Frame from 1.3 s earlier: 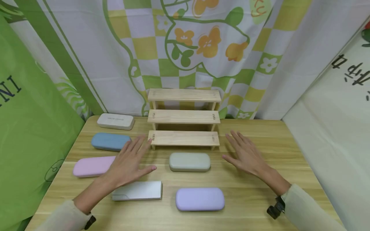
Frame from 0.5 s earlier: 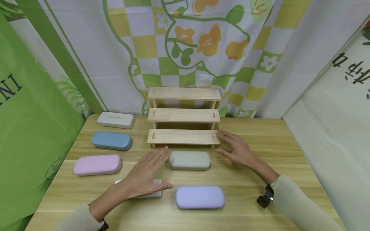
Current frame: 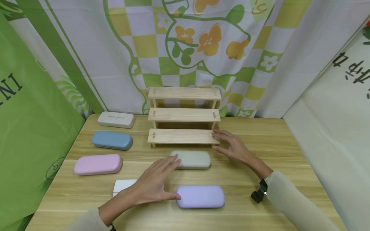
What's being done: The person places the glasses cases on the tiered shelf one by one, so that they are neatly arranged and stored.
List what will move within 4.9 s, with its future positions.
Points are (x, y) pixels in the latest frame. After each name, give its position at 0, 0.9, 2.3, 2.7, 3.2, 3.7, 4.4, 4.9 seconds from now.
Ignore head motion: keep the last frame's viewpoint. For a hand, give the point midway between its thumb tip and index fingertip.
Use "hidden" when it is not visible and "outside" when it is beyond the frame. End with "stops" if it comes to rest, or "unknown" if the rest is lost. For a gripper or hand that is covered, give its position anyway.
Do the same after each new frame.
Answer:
lavender glasses case: (201, 196) (201, 196) (200, 196) (200, 195) (196, 189) (192, 176) (186, 150) (185, 137)
left hand: (183, 177) (191, 187) (192, 194) (192, 193) (189, 187) (184, 174) (180, 150) (178, 137)

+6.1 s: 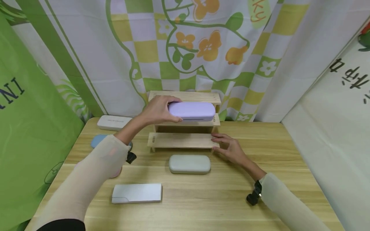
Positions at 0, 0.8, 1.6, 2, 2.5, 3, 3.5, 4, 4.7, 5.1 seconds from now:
lavender glasses case: (191, 111) (200, 97) (204, 95) stops
left hand: (185, 111) (194, 98) (199, 95) (200, 95) (199, 94) (199, 92) (200, 92) (199, 91) (196, 104) (193, 120)

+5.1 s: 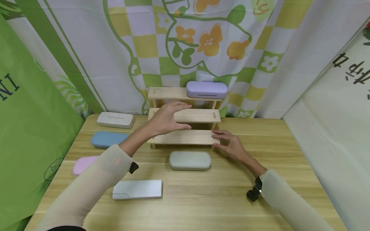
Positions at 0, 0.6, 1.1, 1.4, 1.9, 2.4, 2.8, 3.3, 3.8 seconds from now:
left hand: (194, 117) (188, 136) (185, 151) (183, 154) (182, 158) stops

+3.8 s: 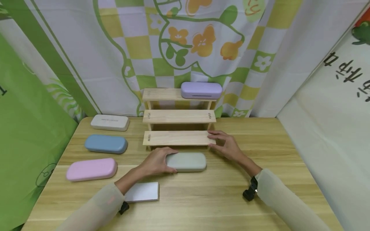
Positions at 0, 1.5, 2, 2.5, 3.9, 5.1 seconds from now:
gray-green glasses case: (186, 162) (178, 153) (173, 140) (169, 129) (156, 99) hidden
left hand: (181, 161) (172, 150) (167, 139) (162, 127) (151, 99) unknown

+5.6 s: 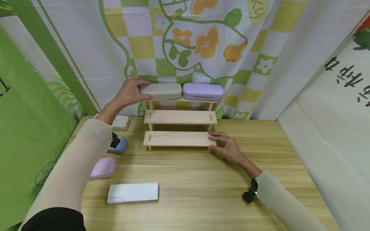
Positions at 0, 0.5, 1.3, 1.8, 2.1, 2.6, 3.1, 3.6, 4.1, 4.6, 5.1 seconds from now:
left hand: (154, 90) (154, 89) (153, 91) (155, 104) (152, 116) (147, 139) (143, 162) (140, 180) (136, 189) (134, 193) (133, 192)

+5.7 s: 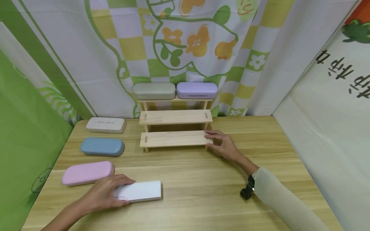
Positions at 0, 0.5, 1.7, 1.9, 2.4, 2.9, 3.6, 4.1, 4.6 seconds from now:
white rectangular flap glasses case: (135, 191) (143, 180) (161, 146) (164, 140) (175, 129) (184, 120) (192, 117) (196, 114) (197, 113)
left hand: (136, 191) (143, 179) (158, 146) (162, 140) (172, 129) (180, 121) (189, 116) (193, 113) (193, 113)

